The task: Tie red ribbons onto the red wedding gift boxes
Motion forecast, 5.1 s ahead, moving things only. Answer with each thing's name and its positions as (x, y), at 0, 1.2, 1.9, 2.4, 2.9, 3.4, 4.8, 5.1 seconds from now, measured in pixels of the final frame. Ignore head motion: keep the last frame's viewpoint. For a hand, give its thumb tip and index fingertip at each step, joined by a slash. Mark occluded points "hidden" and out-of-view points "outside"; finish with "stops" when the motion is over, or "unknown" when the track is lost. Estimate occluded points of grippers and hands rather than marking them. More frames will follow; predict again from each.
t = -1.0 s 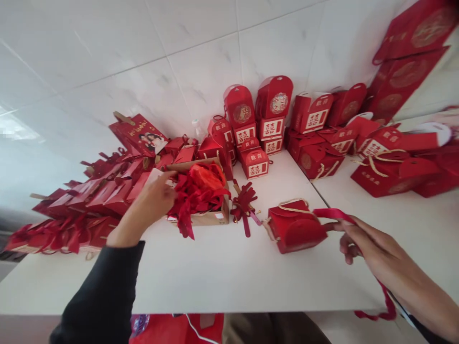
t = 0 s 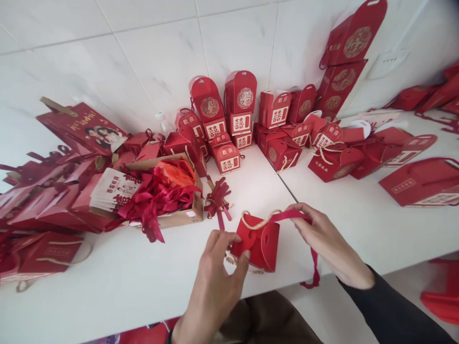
red gift box with gold rope handles: (256, 243) (265, 245) (262, 243) (258, 245) (259, 246) (259, 247) (268, 245) (274, 256)
crimson satin ribbon: (296, 216) (290, 235) (279, 248) (269, 244) (265, 245) (248, 237) (274, 231) (273, 231)
left hand: (242, 250)/(243, 245) (261, 242)/(268, 234) (256, 234)/(261, 239) (246, 245)/(240, 228) (242, 242)/(236, 230) (239, 233)/(240, 241) (256, 228)/(264, 236) (259, 230)/(264, 243)
right hand: (284, 213)/(286, 219) (284, 224)/(304, 251) (277, 229)/(269, 216) (259, 229)/(255, 236) (253, 231)/(249, 239) (249, 231)/(244, 235) (293, 231)/(288, 238) (285, 220)/(275, 211)

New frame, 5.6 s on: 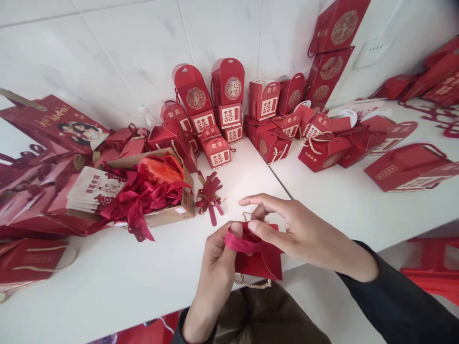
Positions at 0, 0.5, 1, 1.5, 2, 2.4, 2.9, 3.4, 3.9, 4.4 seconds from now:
crimson satin ribbon: (245, 243) (262, 253) (263, 254) (259, 245) (255, 247) (253, 242) (253, 244) (254, 244) (257, 240) (253, 232)
left hand: (239, 223)/(251, 245) (241, 245)/(261, 230) (243, 236)/(247, 237) (234, 241)/(227, 253) (224, 240)/(232, 237) (213, 241)/(219, 245) (223, 253)/(212, 252) (227, 256)/(234, 238) (240, 235)/(241, 241) (249, 233)/(251, 219)
right hand: (249, 220)/(238, 206) (258, 217)/(249, 222) (261, 226)/(267, 234) (290, 240)/(307, 255) (289, 233)/(289, 238) (291, 226)/(294, 237) (283, 231)/(281, 232) (283, 228)/(281, 232) (278, 235)/(272, 234) (255, 228)/(255, 236)

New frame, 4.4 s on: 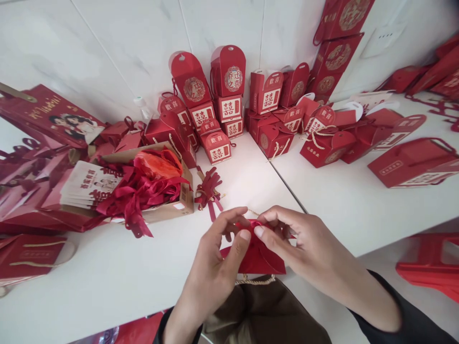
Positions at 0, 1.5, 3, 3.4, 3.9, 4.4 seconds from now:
red gift box with gold rope handles: (260, 250) (257, 253) (257, 249) (253, 244) stops
left hand: (249, 230)/(251, 216) (252, 218)/(254, 248) (253, 222)/(257, 249) (257, 231)/(253, 234) (239, 232)/(249, 222) (239, 235)/(244, 238)
right hand: (256, 225)/(255, 234) (261, 222)/(253, 227) (257, 216)/(259, 226) (263, 236)/(254, 225) (255, 231)/(244, 217) (258, 221)/(255, 226)

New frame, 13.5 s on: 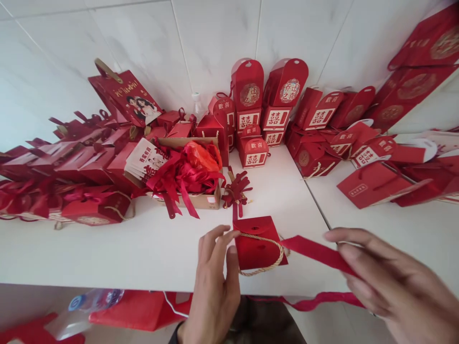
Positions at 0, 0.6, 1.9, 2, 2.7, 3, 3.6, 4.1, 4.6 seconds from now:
red gift box with gold rope handles: (259, 243) (260, 251) (263, 254) (261, 251) (265, 246) (263, 246) (262, 247) (261, 248) (266, 246)
crimson satin ribbon: hidden (295, 257) (296, 259) (293, 258) (289, 252) (288, 254) (266, 242) (254, 242) (237, 236)
left hand: (232, 251)/(241, 234) (220, 256)/(226, 262) (243, 283)/(265, 266) (242, 276)/(263, 256) (260, 251)/(272, 247) (262, 249)/(271, 249) (244, 244)/(238, 230) (250, 248)/(245, 236) (219, 233)/(222, 239)

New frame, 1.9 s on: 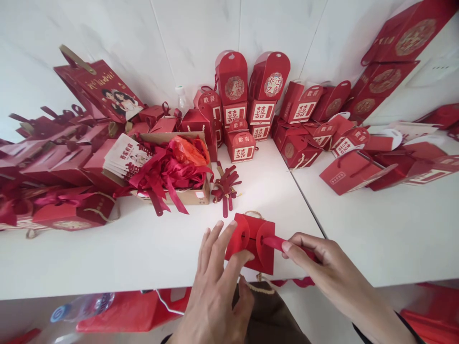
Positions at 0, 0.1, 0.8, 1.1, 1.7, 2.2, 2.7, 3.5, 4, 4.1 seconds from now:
red gift box with gold rope handles: (252, 244) (250, 240) (253, 236) (250, 235) (250, 237) (249, 237) (254, 235) (242, 236) stops
crimson satin ribbon: (281, 245) (279, 244) (275, 239) (274, 240) (254, 231) (242, 232) (225, 228) (217, 235) (233, 230) (236, 233)
left hand: (232, 273)/(253, 254) (232, 266)/(251, 245) (248, 241)/(260, 236) (249, 238)/(257, 237) (232, 235)/(227, 222) (238, 238)/(234, 227) (207, 227)/(211, 233) (171, 239)/(184, 238) (203, 231)/(206, 235) (194, 229)/(198, 234)
right hand: (279, 239)/(295, 267) (278, 238)/(293, 266) (274, 232)/(284, 260) (272, 230)/(264, 214) (248, 225)/(245, 232) (242, 226)/(240, 234) (253, 231)/(249, 212) (267, 239)/(263, 241) (270, 227)/(270, 239) (268, 228)/(266, 233)

